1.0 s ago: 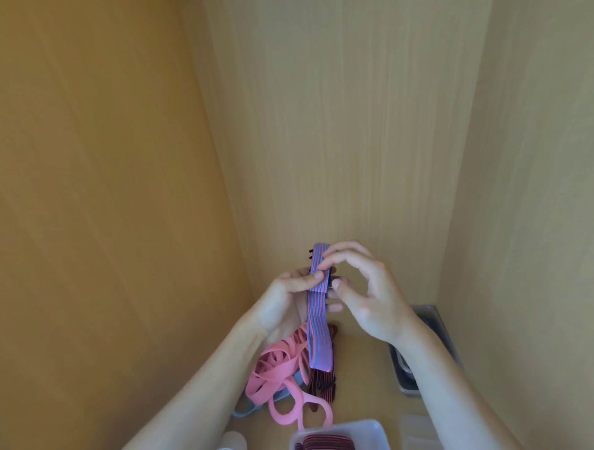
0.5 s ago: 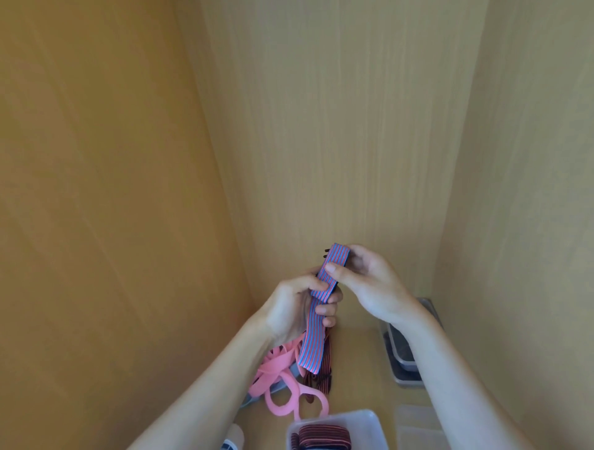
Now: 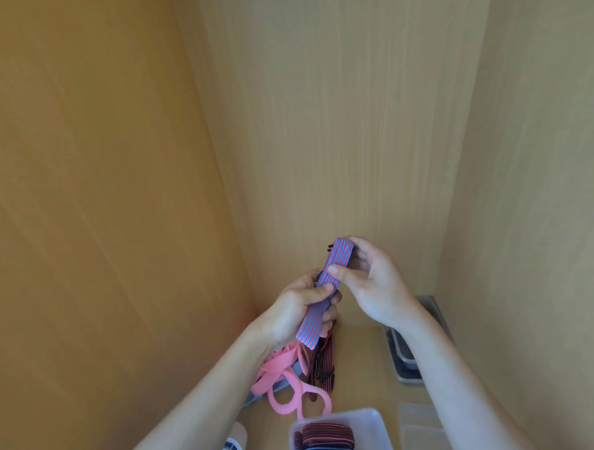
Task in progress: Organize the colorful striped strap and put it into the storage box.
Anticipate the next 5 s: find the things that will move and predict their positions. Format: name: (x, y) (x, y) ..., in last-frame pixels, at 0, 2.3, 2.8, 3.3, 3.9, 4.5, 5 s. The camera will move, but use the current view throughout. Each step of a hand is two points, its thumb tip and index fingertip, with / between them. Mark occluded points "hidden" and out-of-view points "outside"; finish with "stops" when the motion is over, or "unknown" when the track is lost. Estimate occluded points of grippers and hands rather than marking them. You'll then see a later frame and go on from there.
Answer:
blue and pink striped strap: (326, 289) (307, 313) (319, 304) (340, 339) (330, 406) outside outside
left hand: (336, 289)/(336, 284) (309, 298)/(318, 286) unknown

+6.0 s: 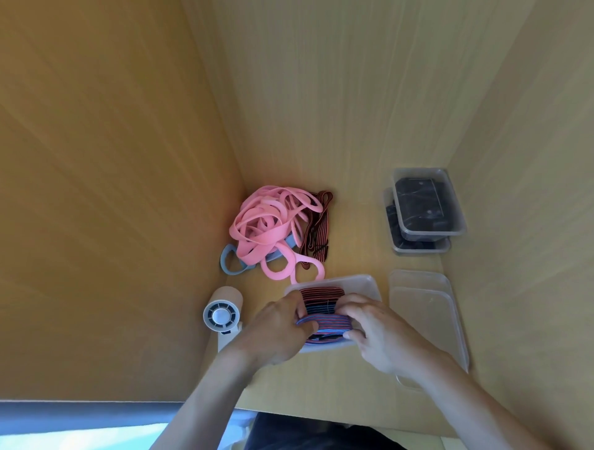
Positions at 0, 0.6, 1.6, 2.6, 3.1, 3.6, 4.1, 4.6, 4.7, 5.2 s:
blue and pink striped strap: (326, 327) (324, 330) (317, 325) (304, 326) (304, 326) (315, 325) stops
red and black striped strap: (317, 228) (317, 228) (317, 228) (317, 228) (317, 228) (317, 228) (317, 228) (317, 228) (317, 228) (302, 217)
left hand: (315, 318)/(302, 318) (311, 320)/(304, 313) (298, 325)/(306, 308) (295, 311)/(299, 299) (310, 321)/(312, 300) (309, 326)/(312, 282) (310, 316)/(311, 288) (312, 302)/(314, 275) (304, 292)/(307, 271) (280, 289)/(288, 280)
right hand: (344, 328)/(332, 319) (346, 339)/(330, 320) (319, 331)/(322, 321) (310, 324)/(316, 324) (314, 319)/(317, 327) (322, 329)/(325, 294) (318, 326)/(321, 290) (332, 262)/(328, 268) (328, 249)/(330, 255) (314, 243)/(314, 246)

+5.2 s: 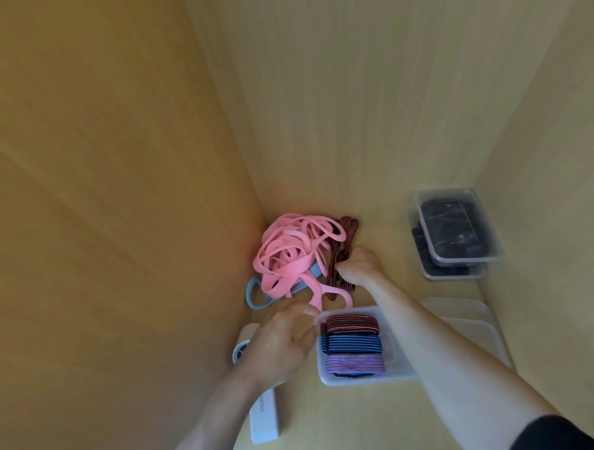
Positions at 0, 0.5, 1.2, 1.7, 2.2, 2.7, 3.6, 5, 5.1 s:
red and black striped strap: (342, 255) (362, 253) (403, 211) (400, 165) (435, 98) (398, 73) (412, 69) (429, 51) (436, 53)
left hand: (314, 324)/(322, 314) (326, 315)/(334, 309) (377, 190)/(415, 162) (378, 104)/(391, 97) (411, 37)/(412, 24) outside outside outside outside
right hand: (342, 269)/(343, 272) (366, 257)/(367, 257) (403, 176)/(387, 175) (437, 119)/(408, 95) (453, 7)/(451, 7) outside outside outside outside

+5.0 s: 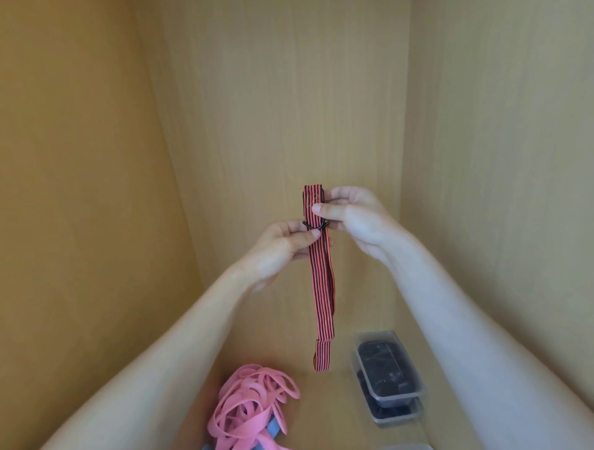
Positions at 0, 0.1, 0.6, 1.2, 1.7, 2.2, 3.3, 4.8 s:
red and black striped strap: (320, 264) (322, 267) (297, 275) (292, 270) (279, 273) (283, 254) (315, 252) (298, 286)
left hand: (316, 234)/(320, 238) (320, 235)/(322, 238) (312, 236)/(322, 238) (293, 239)/(302, 238) (284, 231)/(300, 235) (294, 218)/(293, 213) (315, 229)/(311, 212) (308, 259)/(315, 238)
right hand: (313, 209)/(314, 203) (316, 207)/(314, 202) (326, 210)/(319, 194) (323, 219)/(310, 218) (316, 243)/(312, 229) (318, 231)/(310, 220) (312, 233)/(316, 225) (312, 240)/(317, 227)

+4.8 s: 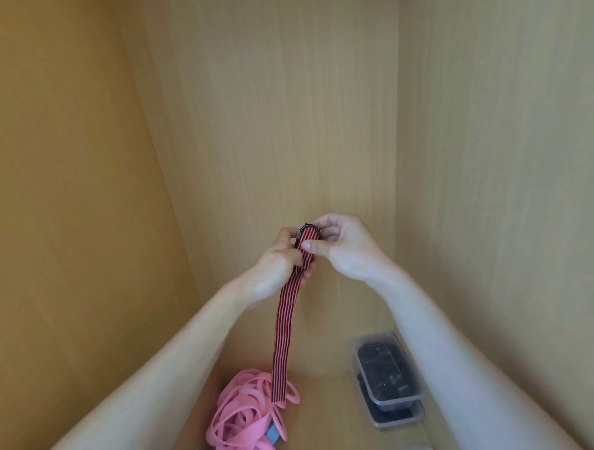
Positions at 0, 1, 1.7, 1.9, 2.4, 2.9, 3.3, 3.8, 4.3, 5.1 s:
red and black striped strap: (291, 292) (298, 303) (288, 289) (278, 289) (277, 292) (280, 287) (289, 288) (295, 275) (292, 271) (290, 267)
left hand: (300, 264)/(307, 243) (292, 232)/(313, 238) (297, 242)/(307, 241) (300, 247)/(313, 244) (303, 254)/(322, 261) (307, 250)/(316, 251) (313, 245)/(316, 283) (313, 241)/(322, 264) (310, 230)/(315, 264) (306, 214)/(321, 236)
right hand: (304, 245)/(308, 231) (310, 255)/(293, 243) (296, 269)/(298, 212) (315, 234)/(304, 219) (319, 235)/(307, 236) (310, 237)/(306, 239) (311, 232)/(308, 224) (317, 224)/(319, 207) (315, 220)/(319, 198) (309, 234)/(308, 216)

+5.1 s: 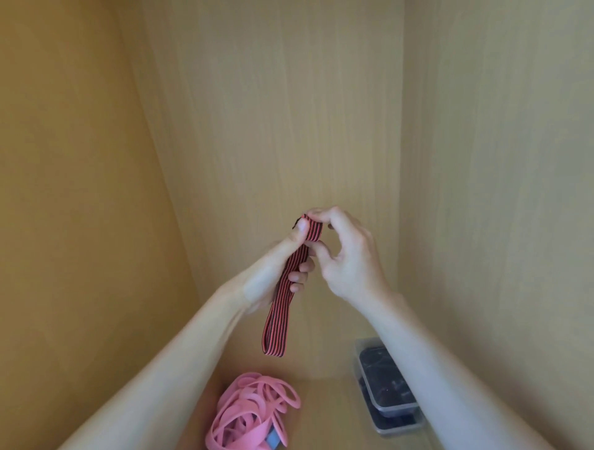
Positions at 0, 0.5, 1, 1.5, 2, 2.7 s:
red and black striped strap: (291, 271) (290, 275) (300, 264) (297, 269) (298, 271) (310, 252)
left hand: (309, 217)/(323, 239) (303, 227)/(318, 252) (311, 248)/(322, 250) (300, 261)/(307, 259) (301, 256)/(302, 255) (301, 258)/(312, 274)
right hand: (311, 238)/(310, 219) (319, 233)/(307, 229) (313, 238)/(306, 232) (316, 231)/(303, 226) (324, 219)/(310, 232) (309, 243)/(310, 226)

